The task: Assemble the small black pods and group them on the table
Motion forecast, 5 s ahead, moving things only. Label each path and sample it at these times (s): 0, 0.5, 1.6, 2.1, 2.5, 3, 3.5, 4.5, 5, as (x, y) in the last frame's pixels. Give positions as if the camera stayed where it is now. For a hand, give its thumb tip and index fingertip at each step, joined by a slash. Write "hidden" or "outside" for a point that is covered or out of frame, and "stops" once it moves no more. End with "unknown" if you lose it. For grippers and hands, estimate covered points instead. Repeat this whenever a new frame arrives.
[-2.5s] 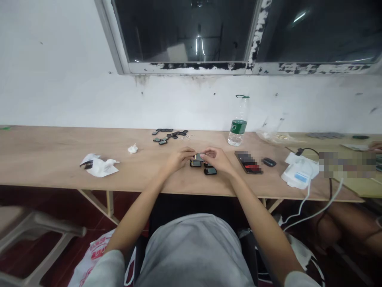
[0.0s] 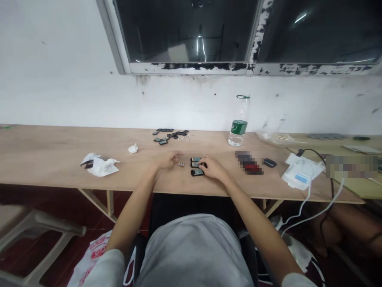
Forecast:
small black pod: (196, 164) (197, 165) (199, 157) (200, 156) (201, 156) (201, 161) (197, 165) stops
left hand: (177, 161)/(183, 157) (179, 159)/(183, 156) (194, 158)/(201, 156) (191, 157)/(200, 158) (194, 158)/(200, 156) (186, 152)/(188, 153) (175, 166)/(179, 160) (178, 160)/(178, 160) (179, 160)/(179, 159)
right hand: (200, 166)/(196, 166) (200, 167)/(197, 162) (199, 156)/(198, 154) (200, 156)/(198, 154) (200, 155)/(199, 153) (202, 159)/(200, 157) (198, 162)/(197, 162) (223, 163)/(221, 163) (224, 160)/(221, 156)

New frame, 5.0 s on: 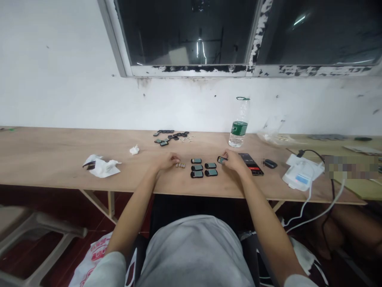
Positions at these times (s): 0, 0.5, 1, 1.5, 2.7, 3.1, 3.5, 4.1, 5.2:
small black pod: (222, 160) (211, 151) (205, 154) (203, 155) (205, 154) (216, 157) (212, 161) stops
left hand: (180, 161)/(180, 160) (190, 152)/(191, 153) (197, 156)/(203, 154) (193, 155)/(202, 153) (192, 154)/(197, 151) (174, 160)/(181, 155) (172, 166)/(179, 161) (171, 160)/(177, 158) (177, 150)/(180, 150)
right hand: (225, 161)/(222, 157) (212, 152)/(210, 149) (204, 154)/(202, 151) (202, 153)/(201, 151) (206, 153)/(206, 150) (219, 155)/(218, 153) (215, 160)/(214, 158) (216, 160)/(213, 157) (197, 160)/(198, 159)

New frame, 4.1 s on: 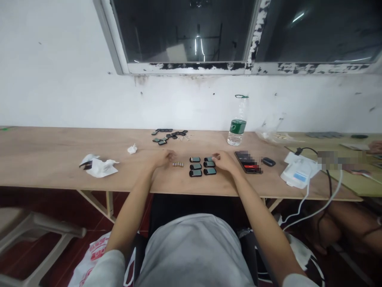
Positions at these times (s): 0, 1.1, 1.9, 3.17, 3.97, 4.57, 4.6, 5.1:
left hand: (170, 160)/(176, 157) (175, 149)/(178, 149) (191, 157)/(196, 158) (170, 158)/(169, 159) unknown
right hand: (215, 159)/(211, 156) (196, 159)/(197, 158) (198, 156)/(198, 156) (201, 160)/(199, 156) (217, 154)/(211, 150) (221, 159)/(214, 157) (221, 159)/(213, 156) (217, 160)/(212, 160)

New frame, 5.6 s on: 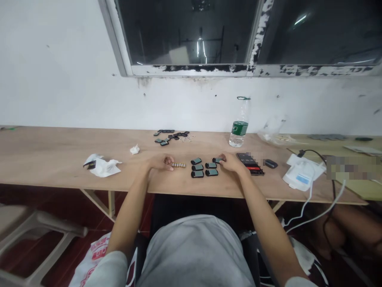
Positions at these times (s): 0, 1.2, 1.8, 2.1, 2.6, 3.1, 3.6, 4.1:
small black pod: (217, 160) (217, 154) (204, 155) (203, 156) (200, 161) (216, 159) (210, 159) (209, 159)
tiny metal button piece: (173, 164) (178, 156) (185, 157) (189, 158) (197, 160) (213, 158) (206, 159) (206, 159)
left hand: (173, 170)/(173, 164) (180, 157)/(179, 154) (198, 157)/(200, 153) (199, 157)/(200, 155) (201, 166)/(196, 158) (188, 156)/(186, 153) (182, 161)/(181, 157) (175, 169)/(176, 164)
right hand: (221, 161)/(218, 158) (220, 154)/(219, 153) (205, 153)/(204, 153) (204, 155)/(202, 154) (202, 160)/(200, 158) (219, 157)/(219, 157) (215, 160)/(214, 160) (211, 166)/(214, 167)

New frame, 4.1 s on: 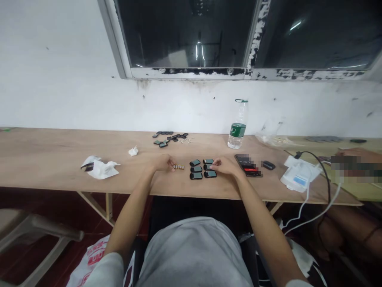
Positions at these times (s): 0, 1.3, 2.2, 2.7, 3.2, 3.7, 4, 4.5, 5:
small black pod: (209, 167) (200, 160) (200, 162) (209, 164) stops
small black pod: (210, 174) (210, 174) (210, 174) (210, 174) (210, 174) (210, 173) (207, 168) (203, 158) (201, 160)
tiny metal button piece: (174, 167) hidden hidden (205, 163) (205, 165) hidden hidden hidden hidden
left hand: (173, 171)/(174, 166) (196, 162)/(197, 159) (199, 166)/(193, 163) (183, 165)/(180, 162) (175, 172)/(177, 165) (175, 170)/(176, 167) (175, 165)/(175, 164) (195, 158)/(200, 156) (199, 162)/(200, 157)
right hand: (210, 168)/(213, 169) (201, 159)/(201, 158) (201, 162)/(199, 160) (211, 165)/(212, 162) (213, 170)/(212, 170) (212, 177)/(213, 171) (208, 169)/(208, 166) (205, 158)/(206, 157) (203, 160)/(204, 158)

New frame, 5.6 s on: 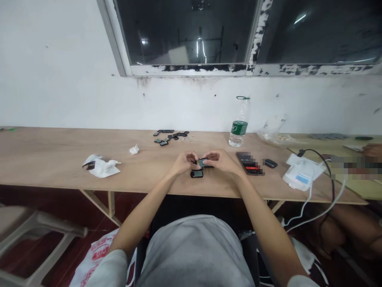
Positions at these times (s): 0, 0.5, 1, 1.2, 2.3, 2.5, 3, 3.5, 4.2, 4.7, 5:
small black pod: (196, 174) (196, 174) (196, 174) (196, 174) (197, 179) (197, 164) (200, 159) (199, 163) (200, 176) stops
small black pod: (201, 163) (211, 168) (210, 171) (210, 171) (211, 170) (211, 170) (211, 170) (211, 170) hidden hidden hidden
left hand: (202, 168)/(197, 161) (187, 162)/(185, 160) unknown
right hand: (203, 162)/(202, 159) (210, 167)/(211, 167) (205, 168)/(204, 170) (200, 175)/(195, 175) (198, 179)/(200, 175) (198, 164)/(201, 163) (200, 159)/(203, 157) (199, 160)/(201, 159) (200, 171)/(199, 171) (198, 169)/(200, 168) (199, 169)/(200, 165)

